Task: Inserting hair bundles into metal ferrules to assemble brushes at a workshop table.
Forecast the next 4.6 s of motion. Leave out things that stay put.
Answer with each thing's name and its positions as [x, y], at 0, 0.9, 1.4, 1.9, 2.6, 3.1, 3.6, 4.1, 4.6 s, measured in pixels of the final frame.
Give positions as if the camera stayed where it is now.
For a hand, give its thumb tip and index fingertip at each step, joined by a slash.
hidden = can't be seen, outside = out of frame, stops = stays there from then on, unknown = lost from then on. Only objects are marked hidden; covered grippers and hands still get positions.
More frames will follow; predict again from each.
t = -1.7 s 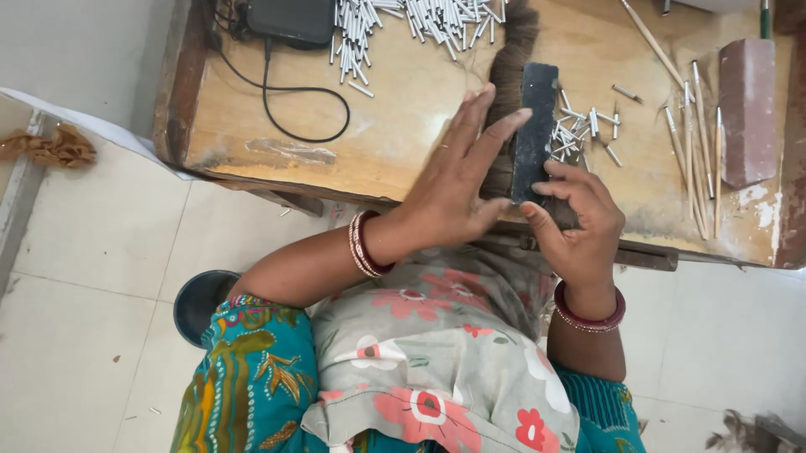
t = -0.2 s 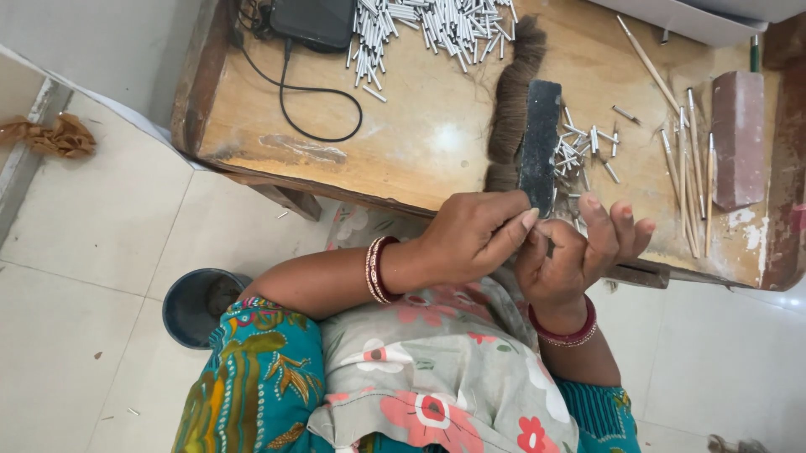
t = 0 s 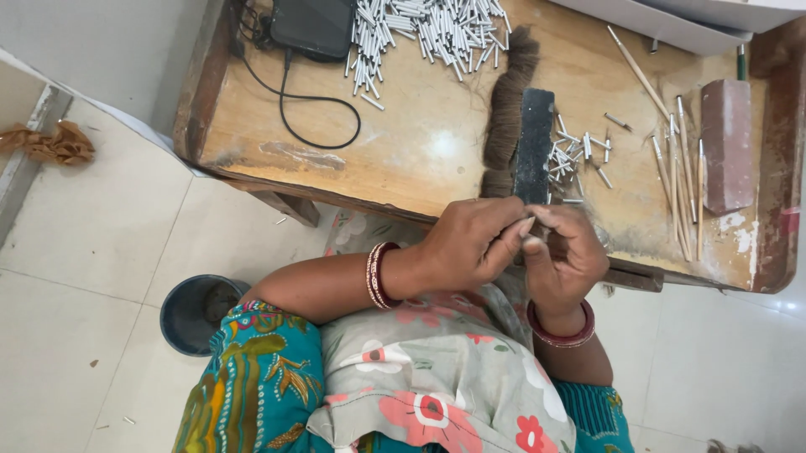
small silver ferrule: hidden hidden hidden [555, 225] [550, 240] [547, 246] [545, 249] hidden hidden
small tuft of brown hair: [534, 226] [562, 232] [565, 231] [566, 232] [557, 249] [553, 252] hidden hidden hidden
left hand: [526, 226]/[516, 228] [421, 34]/[420, 33] [550, 177]/[554, 167] [537, 211]/[543, 212] [532, 233]/[539, 231] [531, 242]/[542, 236] [531, 240]/[532, 248] [476, 187]/[500, 134] [485, 222]/[493, 193]
right hand: [531, 238]/[540, 220] [574, 237]/[580, 231] [581, 239]/[581, 227] [568, 243]/[575, 232] [545, 249]/[571, 246] [548, 241]/[562, 244] [544, 240]/[551, 249] [527, 221]/[543, 214] [504, 206]/[511, 211]

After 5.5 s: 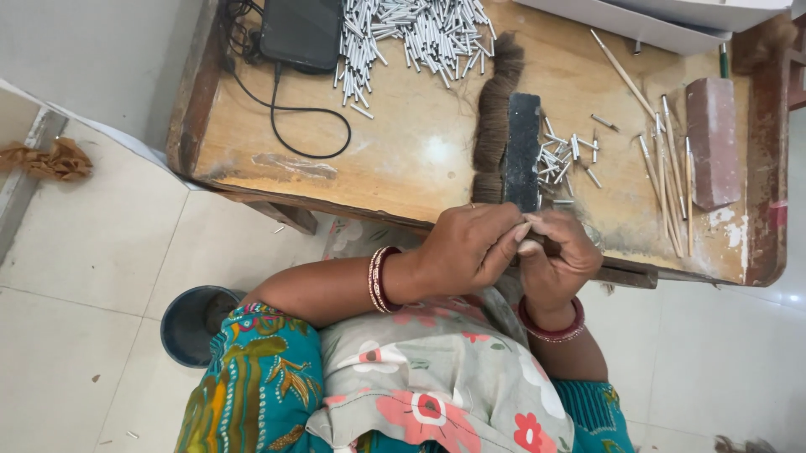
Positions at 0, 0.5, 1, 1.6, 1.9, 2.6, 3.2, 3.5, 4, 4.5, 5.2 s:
long row of brown hair: [492, 127] [492, 127] [492, 127] [492, 127] [492, 127] [492, 127] [492, 127] [508, 112] [497, 119] stops
small silver ferrule: hidden hidden hidden [549, 225] [547, 233] [547, 246] [551, 206] hidden hidden hidden hidden
small tuft of brown hair: [526, 226] [578, 234] [610, 230] [559, 232] [555, 241] [553, 253] hidden hidden hidden hidden hidden
small tuft of brown hair: hidden hidden hidden hidden hidden hidden hidden hidden hidden [489, 198] [528, 227]
left hand: [524, 233]/[517, 231] [417, 50]/[420, 34] [451, 65]/[483, 40] [531, 213]/[539, 214] [527, 223]/[534, 222] [528, 241]/[531, 238] [519, 215]/[522, 191] [497, 210]/[514, 126] [459, 169]/[438, 120] [479, 205]/[475, 194] [520, 231]/[509, 229]
right hand: [525, 244]/[531, 221] [596, 233]/[598, 228] [629, 236]/[629, 229] [566, 246]/[568, 234] [549, 239]/[566, 241] [547, 243]/[561, 243] [556, 209]/[566, 205] [519, 214]/[539, 191] [484, 209]/[493, 204] [493, 197]/[497, 195] [523, 229]/[536, 225]

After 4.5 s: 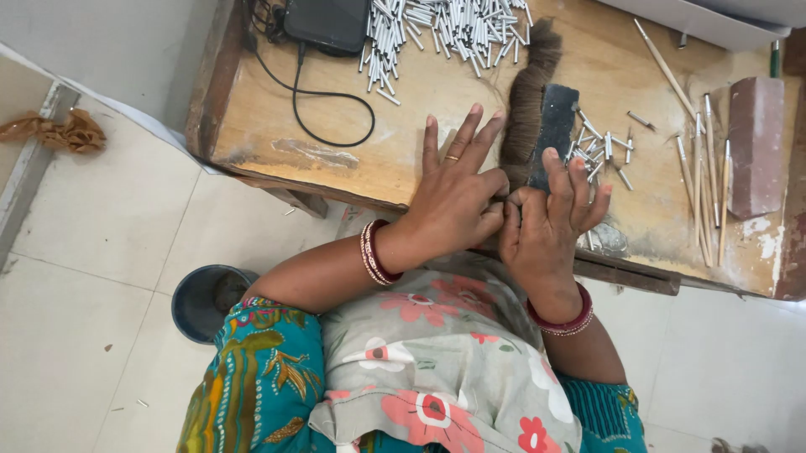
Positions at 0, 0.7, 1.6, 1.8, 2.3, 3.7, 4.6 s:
small silver ferrule: hidden hidden hidden hidden [562, 230] [555, 251] hidden
small tuft of brown hair: [508, 201] [550, 237] [583, 242] [576, 240] [573, 237] [562, 259] hidden
left hand: [497, 209]/[494, 197] [542, 242]/[529, 239] [431, 40]/[432, 34] [534, 162]/[545, 152] [544, 217]/[552, 215] [541, 243]/[549, 240] [468, 148]/[465, 119]
right hand: [511, 200]/[516, 199] [544, 239]/[556, 234] [599, 251]/[603, 241] [587, 247]/[591, 236] [583, 251]/[584, 238] [549, 249]/[571, 251] [571, 240]/[590, 237]

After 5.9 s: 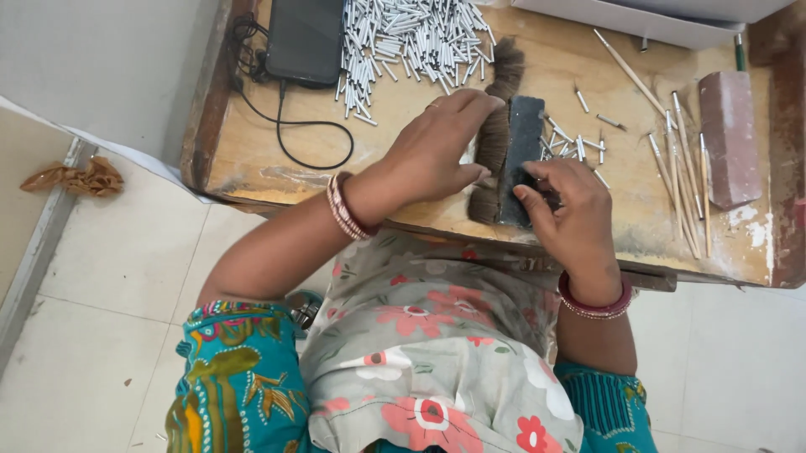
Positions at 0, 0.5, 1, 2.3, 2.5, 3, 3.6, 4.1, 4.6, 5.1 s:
flat black rectangular block: [521, 161] [527, 157] [519, 159] [525, 146] [528, 144] [515, 155] stops
long row of brown hair: [492, 138] [497, 146] [488, 153] [499, 153] [499, 153] [488, 162] [490, 160] [494, 142] [488, 151] [483, 154]
left hand: [488, 158]/[496, 97] [482, 184]/[495, 132] [485, 117]/[497, 100] [499, 115]/[498, 89] [505, 214]/[499, 132] [477, 205]/[482, 126] [484, 148]/[479, 102] [477, 141]/[496, 106] [452, 184]/[479, 134] [468, 208]/[471, 166]
right hand: [523, 185]/[531, 163] [522, 183]/[531, 171] [534, 186]/[537, 170] [535, 188]/[544, 166] [512, 200]/[519, 172] [572, 221]/[583, 199] [508, 212]/[524, 187] [480, 184]/[484, 140] [483, 211]/[502, 192] [489, 202]/[495, 203]

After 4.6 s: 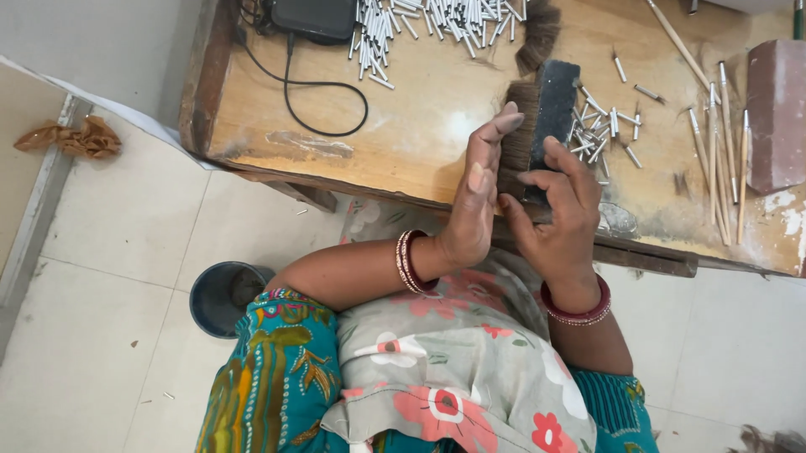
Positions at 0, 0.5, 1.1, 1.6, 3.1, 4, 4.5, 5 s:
small tuft of brown hair: hidden hidden [521, 201] [553, 227] [563, 226] [570, 233] [567, 238] [564, 242]
left hand: [477, 171]/[508, 115] [490, 195]/[497, 150] [499, 206]/[497, 199] [540, 225]/[531, 225] [428, 110]/[442, 97] [544, 219]/[551, 212] [539, 222]/[546, 220] [541, 231]/[553, 229]
right hand: [504, 199]/[527, 179] [511, 189]/[517, 190] [535, 198]/[546, 194] [548, 226]/[551, 209] [574, 229]/[579, 221] [562, 232]/[580, 232] [550, 245]/[589, 230] [555, 228]/[571, 235]

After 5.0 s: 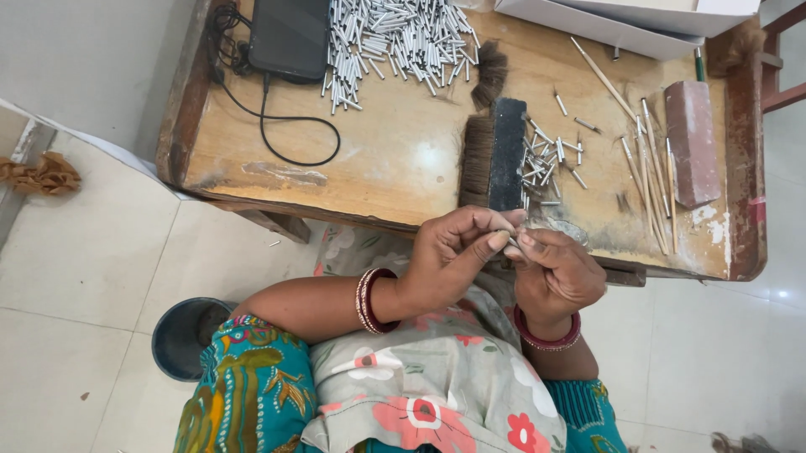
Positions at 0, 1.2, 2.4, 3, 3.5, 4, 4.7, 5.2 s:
small silver ferrule: hidden hidden hidden hidden [456, 149] [523, 225] [518, 237] [521, 243]
small tuft of brown hair: hidden hidden [512, 229] [538, 240] [519, 238] [532, 232] [523, 243] [528, 250]
left hand: [499, 238]/[510, 237] [456, 193]/[431, 135] [504, 236]/[496, 236] [393, 82]/[398, 72] [442, 152]/[461, 141] [507, 213]/[514, 213] [504, 233]/[512, 226] [500, 235]/[506, 233]
right hand: [512, 236]/[526, 241] [481, 226]/[489, 217] [507, 246]/[522, 226] [550, 240]/[554, 235] [527, 235]/[530, 235] [546, 240]/[543, 228] [517, 238]/[535, 239] [516, 249]/[541, 236]

